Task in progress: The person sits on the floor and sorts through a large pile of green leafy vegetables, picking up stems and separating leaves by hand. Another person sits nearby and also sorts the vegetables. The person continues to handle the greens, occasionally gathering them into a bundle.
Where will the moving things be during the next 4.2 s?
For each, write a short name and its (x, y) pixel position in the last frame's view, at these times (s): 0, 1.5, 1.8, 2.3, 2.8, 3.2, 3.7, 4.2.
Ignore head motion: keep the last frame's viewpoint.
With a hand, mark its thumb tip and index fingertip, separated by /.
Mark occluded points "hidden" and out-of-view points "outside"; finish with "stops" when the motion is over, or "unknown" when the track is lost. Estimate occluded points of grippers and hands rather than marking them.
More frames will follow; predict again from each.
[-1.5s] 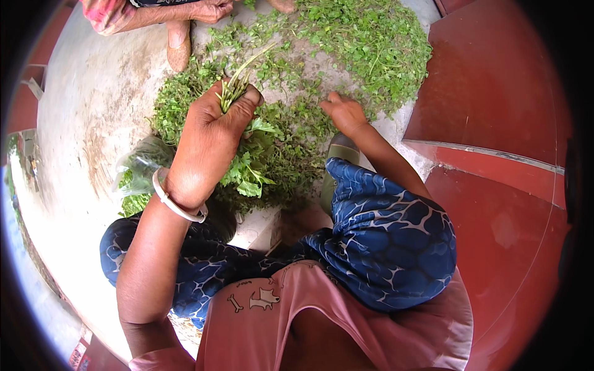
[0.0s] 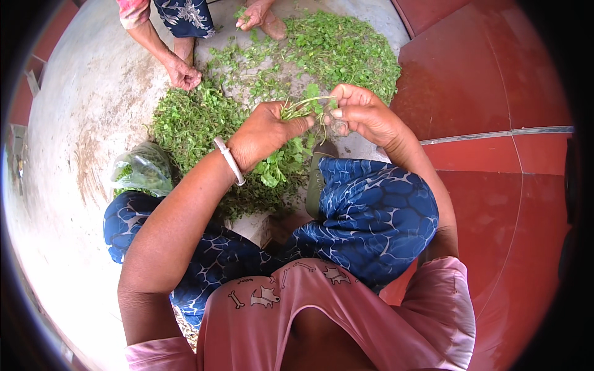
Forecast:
bunch of leafy green stems: (286, 141) (274, 141) (231, 116) (234, 125) (257, 141) (278, 155) (279, 138) (280, 153)
small leafy green sprig: hidden hidden hidden hidden (307, 106) (305, 97) (293, 126) hidden
left hand: (314, 125)/(315, 118) (289, 111)/(285, 114) (244, 70)/(249, 75) (242, 83)/(246, 90) (274, 104)/(273, 106) (286, 115)/(293, 126) (292, 101)/(292, 105) (308, 131)/(307, 134)
right hand: (336, 110)/(332, 105) (312, 123)/(304, 118) (312, 160)/(309, 151) (290, 145)/(290, 135) (313, 105)/(308, 106) (315, 96)/(310, 98) (303, 124)/(296, 124) (304, 126)/(291, 123)

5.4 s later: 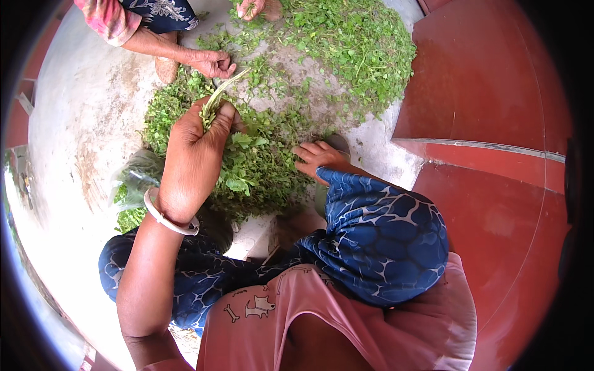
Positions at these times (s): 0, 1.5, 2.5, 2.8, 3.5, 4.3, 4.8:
bunch of leafy green stems: (230, 147) (235, 170) (259, 176) (225, 170) (241, 169) (257, 169) (271, 176)
left hand: (232, 109)/(235, 119) (249, 134)/(243, 137) (268, 153)/(265, 153) (220, 129)/(228, 132) (243, 133)/(249, 147) (266, 143)/(267, 155) (277, 153)/(276, 161)
right hand: (310, 167)/(298, 161) (309, 122)/(309, 119) (283, 138)/(275, 138) (291, 151)/(290, 148) (262, 142)/(250, 130) (340, 75)/(337, 65) (379, 72)/(376, 63)

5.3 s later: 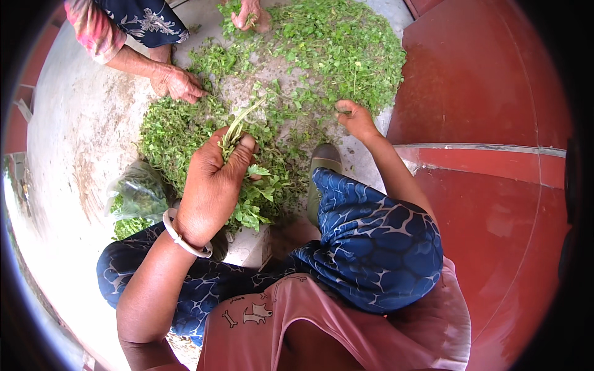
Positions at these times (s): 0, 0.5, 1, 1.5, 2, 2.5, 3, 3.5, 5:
bunch of leafy green stems: (249, 176) (244, 170) (239, 173) (259, 142) (253, 152) (267, 177) (269, 186) (237, 156) (253, 140)
long leafy green sprig: hidden (302, 101) (301, 97) (299, 105) (306, 139) hidden hidden hidden hidden
left hand: (252, 138)/(256, 146) (249, 134)/(253, 142) (243, 133)/(240, 137) (276, 132)/(273, 115) (271, 161)/(288, 135) (279, 182)/(277, 164) (274, 168)/(274, 166) (239, 122)/(244, 129) (273, 125)/(267, 112)
right hand: (336, 114)/(335, 106) (312, 119)/(310, 115) (319, 115)/(320, 115) (328, 119)/(321, 115) (315, 141)/(306, 137) (298, 158)/(289, 158) (291, 169)/(286, 170) (319, 105)/(325, 98) (360, 89)/(359, 96)

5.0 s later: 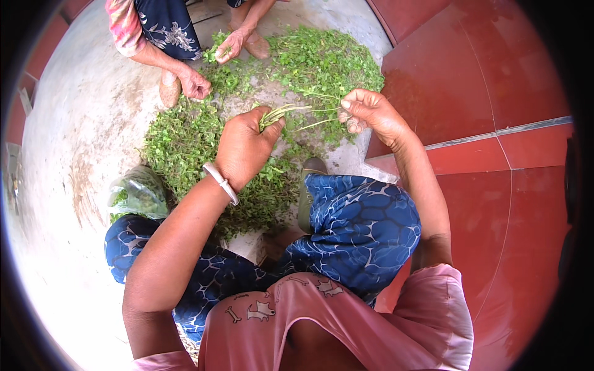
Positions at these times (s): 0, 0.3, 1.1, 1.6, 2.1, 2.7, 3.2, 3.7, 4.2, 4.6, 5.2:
bunch of leafy green stems: (263, 137) (267, 146) (258, 155) (212, 135) (223, 151) (257, 162) (261, 160) (235, 153) (238, 160) (237, 164) (256, 157)
thin forked green stem: (320, 107) (301, 109) hidden hidden hidden hidden hidden hidden hidden hidden hidden
thin green stem with leaf: hidden hidden hidden hidden hidden (285, 135) (280, 159) hidden hidden hidden hidden
left hand: (280, 125)/(274, 116) (301, 146)/(293, 118) (258, 123)/(258, 120) (211, 91)/(214, 103) (233, 119)/(228, 120) (263, 131)/(268, 137) (265, 129)/(270, 138) (242, 116)/(241, 124) (245, 123)/(246, 130) (248, 132)/(245, 135) (273, 164)/(292, 136)
right hand: (345, 101)/(344, 108) (321, 111)/(321, 118) (306, 122)/(305, 122) (297, 154)/(300, 152) (298, 128)/(298, 125) (294, 145)/(294, 143) (285, 166)/(283, 167) (298, 164)/(303, 159) (296, 149)/(302, 143) (299, 147)/(301, 142) (305, 148)/(297, 149)

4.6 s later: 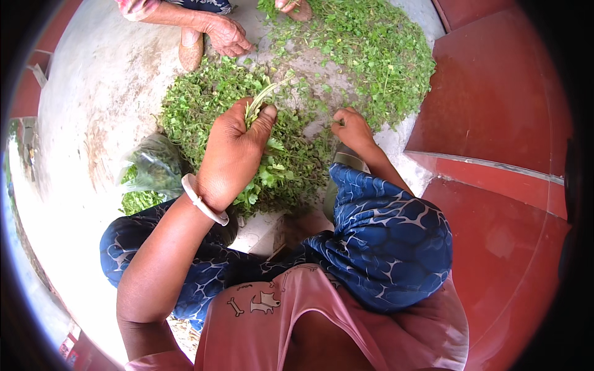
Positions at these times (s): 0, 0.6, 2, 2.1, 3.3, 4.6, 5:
bunch of leafy green stems: (264, 148) (288, 140) (237, 117) (234, 116) (249, 145) (283, 142) (278, 151)
left hand: (281, 110)/(277, 113) (308, 151)/(337, 121) (259, 93)/(263, 97) (256, 94)/(260, 97) (266, 117)/(262, 113) (308, 146)/(313, 125) (298, 162)/(305, 153)
right hand: (341, 125)/(344, 120) (351, 137)/(340, 136) (328, 161)/(323, 160) (333, 156)/(327, 153) (320, 135)/(319, 128) (337, 151)/(329, 149) (327, 160)/(320, 162)

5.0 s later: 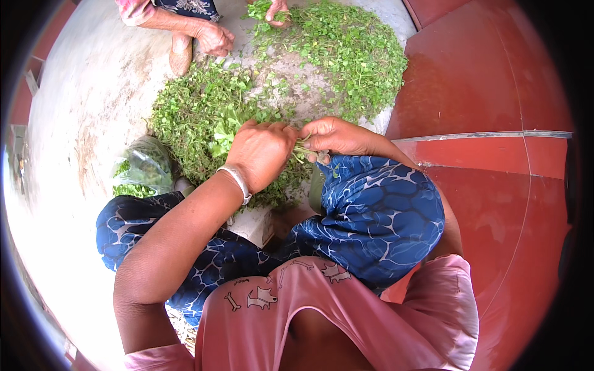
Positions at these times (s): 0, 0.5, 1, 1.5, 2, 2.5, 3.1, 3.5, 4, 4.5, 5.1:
bunch of leafy green stems: (260, 141) (271, 156) (270, 141) (264, 140) (256, 136) (258, 134) (263, 148) (275, 143) (267, 139) (259, 149) (267, 151)
small leafy green sprig: hidden hidden hidden hidden hidden hidden (322, 131) (314, 140) (316, 154) hidden hidden
left hand: (279, 149)/(284, 141) (279, 143)/(277, 137) (279, 124)/(273, 127) (272, 115)/(269, 119) (274, 111)/(263, 113) (275, 120)/(261, 115) (279, 122)/(276, 122) (292, 108)/(286, 117) (283, 109)/(279, 107) (274, 123)/(271, 124) (282, 136)/(276, 137)
right hand: (304, 145)/(299, 149) (293, 147)/(288, 151) (342, 110)/(353, 107) (332, 120)/(328, 118) (331, 135)/(325, 131) (307, 136)/(309, 130) (319, 117)/(316, 116) (307, 122)/(303, 124) (298, 145)/(294, 147) (340, 109)/(354, 109) (343, 111)/(352, 110)

